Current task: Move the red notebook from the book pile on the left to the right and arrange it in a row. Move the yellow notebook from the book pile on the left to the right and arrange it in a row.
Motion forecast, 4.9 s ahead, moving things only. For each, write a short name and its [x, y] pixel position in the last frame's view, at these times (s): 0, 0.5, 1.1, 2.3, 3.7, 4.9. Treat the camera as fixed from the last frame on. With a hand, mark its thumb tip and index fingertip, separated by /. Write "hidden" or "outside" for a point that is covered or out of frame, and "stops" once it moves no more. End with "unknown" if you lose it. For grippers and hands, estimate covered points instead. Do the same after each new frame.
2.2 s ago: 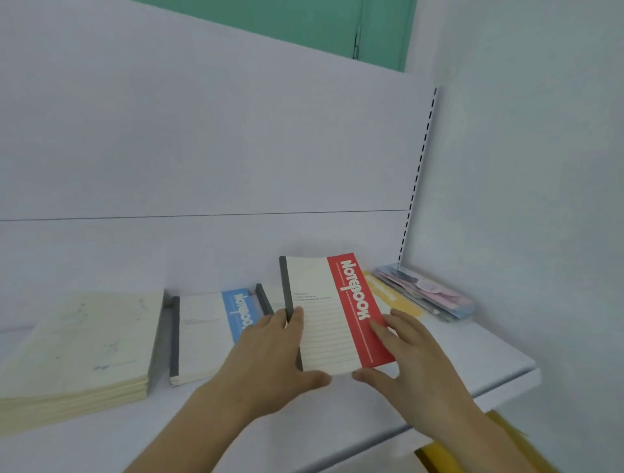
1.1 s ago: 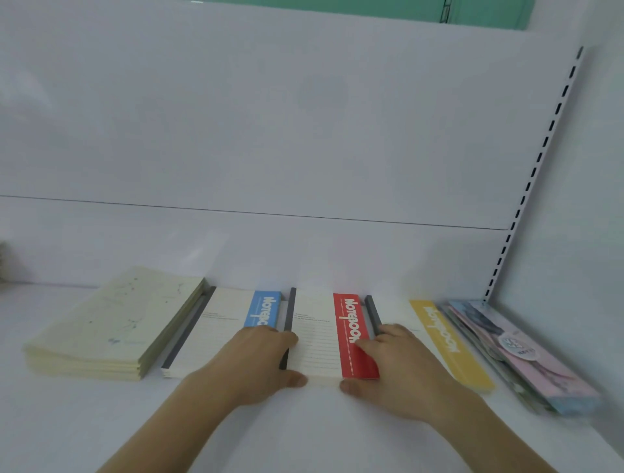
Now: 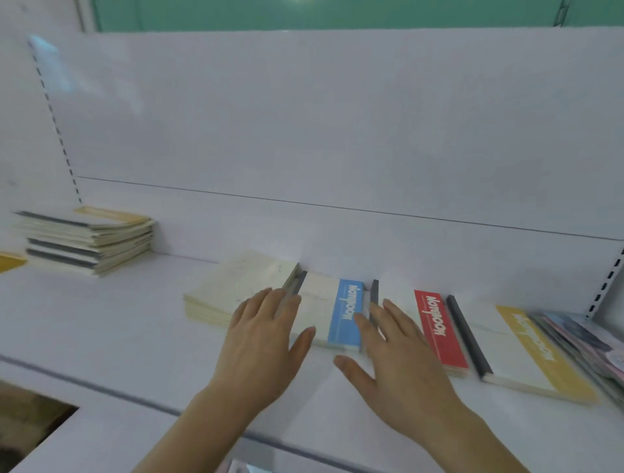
yellow-striped notebooks: [86, 216] [86, 216] [86, 216] [33, 204] [24, 225] [486, 385]
left hand: [309, 327]/[295, 306] [44, 331]/[54, 293] [5, 252]/[2, 219] outside [19, 236]/[8, 195] [462, 453]/[462, 343]
right hand: [341, 351]/[353, 300] [66, 349]/[125, 295] [47, 236]/[78, 215] [55, 218]/[85, 201] outside/[28, 226] outside/[555, 426]

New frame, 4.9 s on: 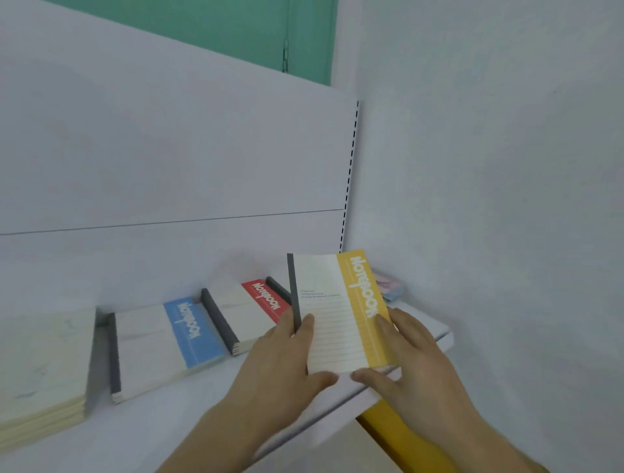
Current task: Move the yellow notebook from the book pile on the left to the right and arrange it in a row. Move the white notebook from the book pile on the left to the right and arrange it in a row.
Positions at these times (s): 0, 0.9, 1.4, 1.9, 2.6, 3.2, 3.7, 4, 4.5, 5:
yellow-striped notebooks: [339, 310] [306, 297] [302, 298] [301, 296] [321, 283] stops
left hand: [342, 360]/[314, 295] [332, 310]/[306, 302] [329, 312]/[305, 308] [332, 301]/[303, 283] [138, 407]/[96, 395] unknown
right hand: [353, 373]/[370, 313] [354, 303]/[337, 286] [346, 307]/[349, 295] [351, 293]/[333, 272] [184, 410]/[172, 342] unknown

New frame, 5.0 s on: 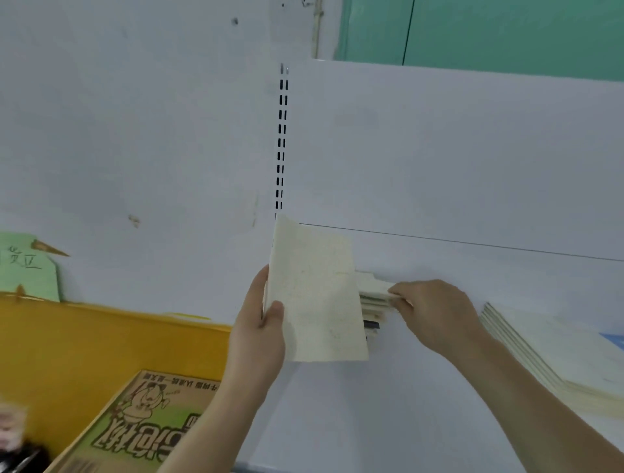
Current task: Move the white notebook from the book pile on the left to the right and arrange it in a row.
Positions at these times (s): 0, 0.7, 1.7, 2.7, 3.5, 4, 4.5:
white speckled notebooks: [316, 295] [394, 301] [531, 324] [461, 350] [478, 352] stops
white speckled notebooks: hidden [309, 281] [309, 281] [309, 281] [309, 281] [309, 281] [338, 275]
left hand: [275, 300]/[274, 262] [371, 298]/[357, 263] [503, 324]/[499, 298] [459, 387]/[423, 353] [447, 375]/[426, 353] [350, 320]/[325, 307] [335, 285]/[325, 277]
right hand: [397, 291]/[398, 301] [380, 373]/[368, 329] [579, 378]/[575, 325] [492, 390]/[498, 377] [498, 371]/[481, 341] [381, 307]/[378, 277] [371, 304]/[374, 305]

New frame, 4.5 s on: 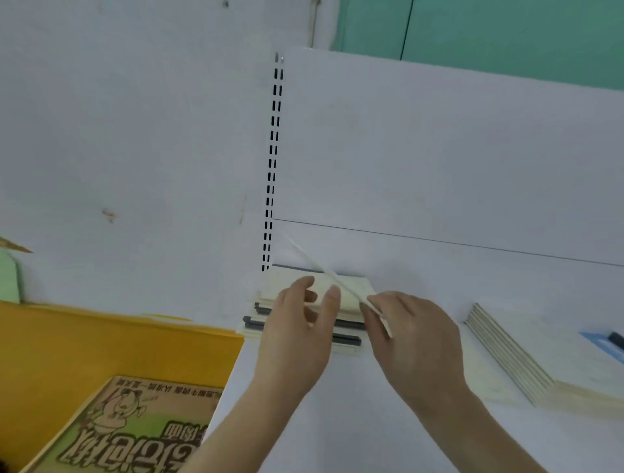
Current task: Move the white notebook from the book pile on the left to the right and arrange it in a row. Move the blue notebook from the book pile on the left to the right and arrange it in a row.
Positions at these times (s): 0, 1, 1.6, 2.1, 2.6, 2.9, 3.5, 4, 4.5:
white speckled notebooks: [331, 276] [298, 289] [396, 304] [451, 336] [443, 347] [449, 347] [452, 348] [456, 348] [468, 353]
left hand: [334, 288]/[322, 278] [264, 294]/[272, 257] [381, 316]/[379, 290] [425, 337]/[430, 321] [416, 341]/[403, 346] [471, 374]/[418, 325] [453, 391]/[422, 332] [453, 387]/[424, 337] [383, 326]/[368, 312]
right hand: [371, 308]/[373, 309] [439, 272]/[440, 293] [381, 388]/[385, 338] [499, 371]/[509, 336] [482, 391]/[483, 353] [483, 390]/[482, 357] [485, 394]/[484, 361] [490, 393]/[485, 361] [426, 337]/[414, 313]

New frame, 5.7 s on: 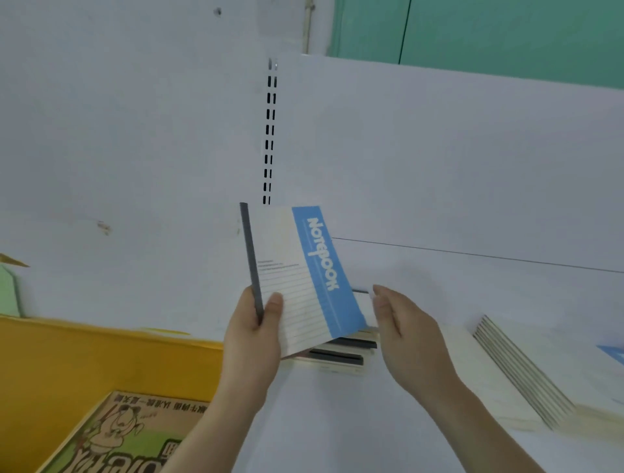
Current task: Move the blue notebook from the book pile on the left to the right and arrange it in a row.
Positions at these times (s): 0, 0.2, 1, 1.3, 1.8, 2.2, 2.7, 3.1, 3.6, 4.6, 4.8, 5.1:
blue-striped notebooks: [297, 278] [259, 294] [344, 293] [395, 325] outside outside outside outside [619, 387] outside outside outside
left hand: [272, 290]/[281, 287] [237, 304]/[244, 306] [300, 303]/[310, 305] [373, 341]/[378, 322] outside/[610, 365] outside outside outside outside outside outside outside/[607, 401]
right hand: [378, 299]/[369, 292] [344, 321]/[344, 313] [410, 315]/[396, 334] [466, 356]/[441, 355] outside outside outside outside outside outside outside outside

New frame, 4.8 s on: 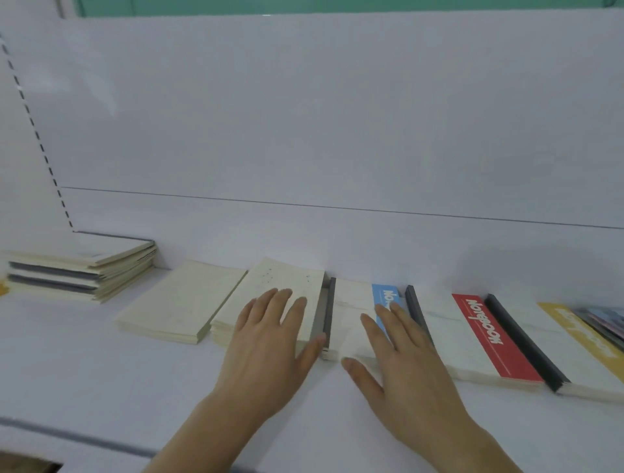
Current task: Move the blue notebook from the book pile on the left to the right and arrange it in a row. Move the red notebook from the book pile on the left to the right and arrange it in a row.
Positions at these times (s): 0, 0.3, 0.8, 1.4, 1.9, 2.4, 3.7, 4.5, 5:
red-striped notebooks: [86, 248] [86, 248] [86, 248] [86, 248] [79, 233] [63, 221] [81, 243] [217, 364] [456, 426]
left hand: [317, 334]/[297, 307] [222, 349]/[204, 314] outside outside/[3, 251] outside outside outside [91, 351]/[120, 347] outside/[398, 365]
right hand: [348, 356]/[367, 327] [255, 364]/[289, 330] outside/[40, 313] [30, 260]/[72, 240] [21, 224]/[35, 229] outside [27, 239]/[20, 253] [124, 465]/[182, 415] outside/[564, 468]

